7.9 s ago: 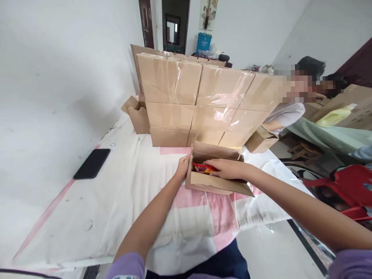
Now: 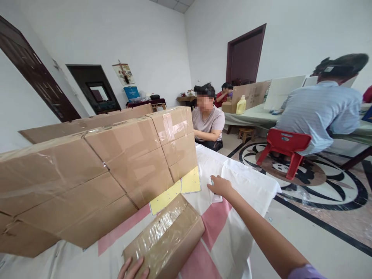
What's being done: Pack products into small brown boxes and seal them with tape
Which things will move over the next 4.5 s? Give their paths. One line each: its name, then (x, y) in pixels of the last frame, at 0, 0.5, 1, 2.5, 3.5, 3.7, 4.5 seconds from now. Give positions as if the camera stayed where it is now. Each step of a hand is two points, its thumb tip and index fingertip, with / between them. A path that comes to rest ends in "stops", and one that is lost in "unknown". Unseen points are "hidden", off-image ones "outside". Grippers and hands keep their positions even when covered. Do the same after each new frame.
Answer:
right hand: (209, 184)/(211, 181) (208, 182)/(211, 174) (214, 176)/(210, 178) stops

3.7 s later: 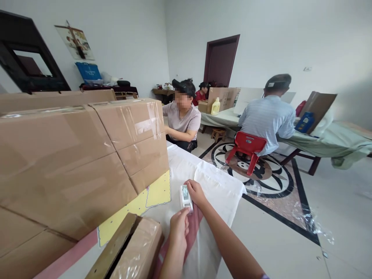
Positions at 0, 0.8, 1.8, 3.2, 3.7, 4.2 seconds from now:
right hand: (187, 181)/(184, 188) (187, 182)/(184, 188) (187, 181)/(184, 188) (187, 182)/(184, 188) (188, 182)/(184, 188) (184, 179)/(185, 179)

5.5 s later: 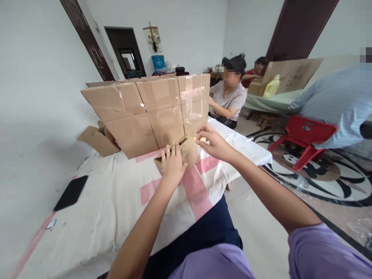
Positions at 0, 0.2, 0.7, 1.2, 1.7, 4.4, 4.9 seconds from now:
small brown cardboard box with taped flaps: (179, 157) (178, 162) (180, 162) (179, 163) (173, 167) (222, 131) (222, 131)
left hand: (185, 164)/(179, 146) (178, 166)/(180, 153) (172, 167)/(177, 154) (173, 165)/(179, 153) (181, 158)/(186, 151) unknown
right hand: (197, 144)/(197, 147) (192, 145)/(193, 148) (182, 148)/(183, 151) (183, 150)/(179, 145) (185, 151)/(182, 142) (199, 165)/(201, 173) unknown

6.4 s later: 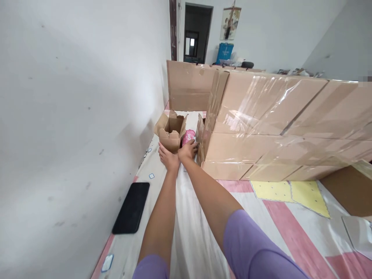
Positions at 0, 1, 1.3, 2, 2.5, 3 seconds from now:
small brown cardboard box with torn flaps: (171, 132) hidden hidden (265, 219) (302, 244) (322, 258)
pink and white refill pouch: (188, 138) (280, 260) outside outside outside hidden
right hand: (181, 147)/(191, 136) (255, 269)/(247, 230) outside outside/(352, 266) outside unknown

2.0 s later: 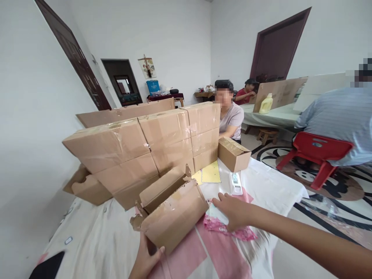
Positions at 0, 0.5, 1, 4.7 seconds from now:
small brown cardboard box with torn flaps: (170, 211) (184, 214) (188, 216) hidden
pink and white refill pouch: (226, 221) (240, 206) hidden hidden
left hand: (161, 243)/(148, 220) (168, 256)/(153, 218) (169, 262)/(156, 219) unknown
right hand: (232, 232)/(215, 207) (248, 202)/(237, 191) unknown

